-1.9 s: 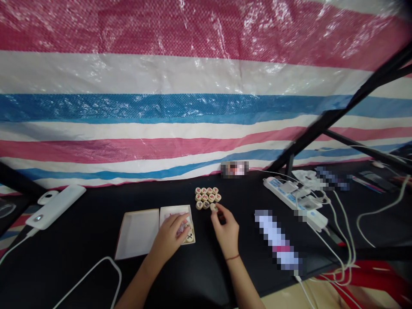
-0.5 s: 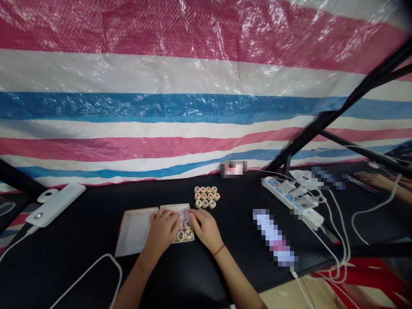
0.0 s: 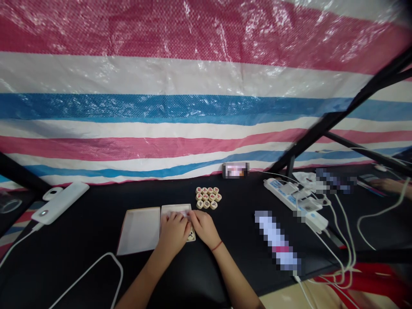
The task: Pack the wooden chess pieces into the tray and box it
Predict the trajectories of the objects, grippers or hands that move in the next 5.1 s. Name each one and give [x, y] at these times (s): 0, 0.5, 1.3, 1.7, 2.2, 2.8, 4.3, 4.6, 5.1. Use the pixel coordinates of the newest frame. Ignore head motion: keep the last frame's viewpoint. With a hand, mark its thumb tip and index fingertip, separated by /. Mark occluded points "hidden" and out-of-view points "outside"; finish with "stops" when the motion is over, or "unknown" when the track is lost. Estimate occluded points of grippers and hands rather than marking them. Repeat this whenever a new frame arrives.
round wooden chess piece: hidden [188, 215] [220, 207] [220, 207] hidden hidden hidden hidden hidden
round wooden chess piece: [187, 218] [185, 212] [176, 206] [183, 211] [220, 203] stops
round wooden chess piece: hidden hidden hidden hidden hidden hidden [188, 217] [208, 212] [202, 214]
round wooden chess piece: hidden hidden hidden hidden hidden hidden [182, 214] [175, 205] [173, 208]
left hand: [188, 222]/[189, 223] [186, 213]/[187, 212] [180, 209]/[179, 200] [184, 214]/[185, 205] [191, 222]/[194, 209] [188, 219]/[192, 208] [184, 213]/[186, 211] [176, 205]/[176, 201] [176, 209]/[176, 200]
right hand: [190, 210]/[189, 222] [192, 219]/[188, 212] [222, 209]/[223, 204] [217, 209]/[217, 206] [218, 206]/[220, 201] [221, 206]/[221, 203] [187, 222]/[184, 212] [208, 216]/[208, 209] [204, 218]/[203, 215]

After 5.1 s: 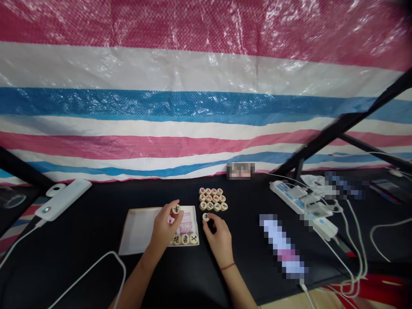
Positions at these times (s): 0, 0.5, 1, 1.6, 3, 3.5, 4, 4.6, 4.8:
round wooden chess piece: [176, 209] [193, 220] [210, 214] [205, 213] stops
round wooden chess piece: hidden hidden hidden hidden [193, 236] [221, 218] [214, 216] stops
round wooden chess piece: [176, 239] [176, 239] [176, 239] hidden [180, 228] [178, 214] [181, 218] [194, 228] [216, 216]
left hand: [180, 210]/[179, 201] [188, 223]/[196, 212] [185, 219]/[189, 217] [183, 219]/[187, 220] [184, 231]/[184, 231] [183, 214]/[182, 208] [186, 220]/[187, 210] [190, 229]/[199, 216] [190, 226]/[196, 217]
right hand: [207, 221]/[207, 217] [195, 224]/[195, 219] [211, 217]/[211, 213] [205, 216]/[205, 214] [186, 237]/[188, 223] [219, 221]/[221, 212] [215, 219]/[214, 215] [195, 229]/[195, 223] [215, 219]/[215, 215]

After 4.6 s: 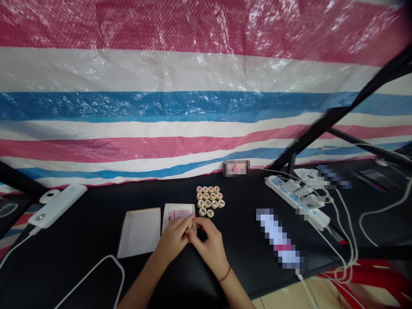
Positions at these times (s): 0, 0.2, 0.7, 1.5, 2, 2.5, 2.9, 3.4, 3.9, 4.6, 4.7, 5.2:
round wooden chess piece: [192, 226] [214, 213] [210, 211] stops
round wooden chess piece: hidden hidden hidden hidden hidden [196, 221] [221, 209] [216, 212] [216, 213] hidden hidden hidden
round wooden chess piece: [184, 235] [184, 235] [184, 235] [184, 235] [184, 235] [192, 219] [176, 212] [183, 219] [209, 212] [217, 209] stops
left hand: [188, 228]/[196, 214] [188, 225]/[194, 215] [187, 227]/[190, 220] [183, 238]/[184, 231] [183, 237]/[185, 234] [194, 222]/[194, 218] [179, 216]/[178, 206] [185, 221]/[184, 212] [192, 229]/[194, 219] [170, 229]/[175, 229] [171, 230]/[175, 230] [192, 236]/[191, 231]
right hand: [193, 227]/[193, 221] [212, 216]/[212, 212] [211, 214]/[210, 210] [194, 222]/[189, 225] [198, 223]/[190, 222] [198, 227]/[195, 217] [220, 215]/[220, 209] [217, 215]/[216, 214] [210, 218]/[209, 213] [217, 214]/[218, 208] [218, 215]/[218, 209] [193, 226]/[188, 223]

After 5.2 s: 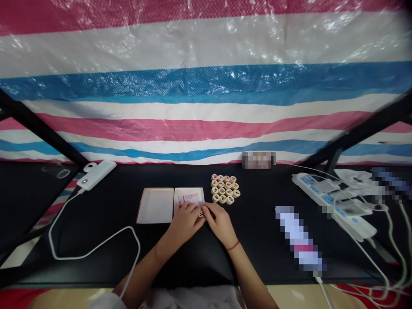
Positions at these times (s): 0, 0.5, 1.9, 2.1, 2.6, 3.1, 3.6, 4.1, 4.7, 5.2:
round wooden chess piece: hidden [204, 213] [238, 201] [238, 200] [238, 200] hidden hidden hidden hidden hidden
round wooden chess piece: [201, 214] [201, 212] [199, 208] [204, 212] [244, 201] [238, 199] stops
left hand: [203, 217]/[203, 212] [203, 214]/[207, 211] [200, 212]/[200, 203] [202, 215]/[205, 208] [203, 217]/[210, 214] [204, 217]/[210, 217] [181, 200]/[185, 194] [181, 201]/[184, 194] [184, 200]/[187, 195] [186, 202]/[188, 202]
right hand: [204, 208]/[200, 205] [207, 209]/[203, 205] [240, 202]/[240, 200] [215, 213]/[215, 205] [241, 203]/[243, 198] [239, 203]/[241, 196] [189, 201]/[187, 197] [190, 201]/[190, 196] [189, 202]/[186, 198] [208, 201]/[207, 198]

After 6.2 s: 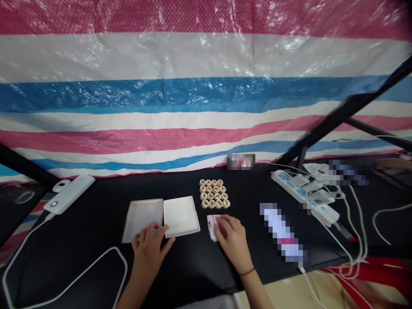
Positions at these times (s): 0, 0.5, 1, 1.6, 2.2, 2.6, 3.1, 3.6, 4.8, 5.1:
white square tray: [181, 215] [185, 207] [186, 198] stops
shallow cardboard box lid: [143, 221] [151, 210] [154, 201] stops
left hand: [168, 236]/[167, 228] [174, 224]/[174, 224] [174, 214]/[174, 213] [176, 228]/[177, 229] [178, 232]/[172, 239] stops
right hand: [218, 226]/[216, 221] [193, 227]/[188, 229] [178, 226]/[176, 231] [182, 221]/[185, 229] [180, 219]/[183, 227] stops

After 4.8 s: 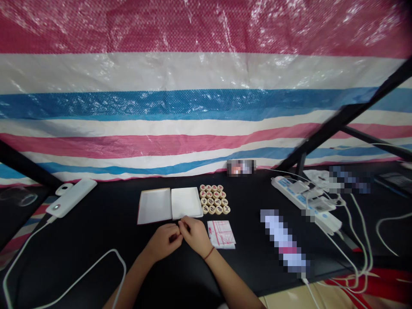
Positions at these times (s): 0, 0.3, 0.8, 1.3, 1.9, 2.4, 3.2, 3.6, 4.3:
white square tray: [186, 203] [186, 203] [186, 203] [186, 203] [186, 203] [186, 203] [186, 203] [186, 202] [188, 224]
folded red-and-white chessboard sheet: [221, 234] [221, 234] [221, 234] [221, 234] [221, 234] [221, 234] [221, 234] [221, 234] [222, 246]
left hand: [180, 234]/[173, 242] [179, 235]/[173, 243] [180, 235]/[173, 242] [180, 235]/[173, 242] [180, 235]/[173, 242] [180, 235]/[173, 242] [182, 236]/[178, 241] [182, 223]/[187, 216] [179, 244]/[185, 236]
right hand: [180, 222]/[182, 231] [180, 222]/[182, 231] [181, 222]/[182, 230] [180, 222]/[182, 231] [180, 222]/[181, 231] [181, 222]/[181, 231] [186, 232]/[184, 237] [226, 235]/[221, 227] [226, 239]/[217, 230]

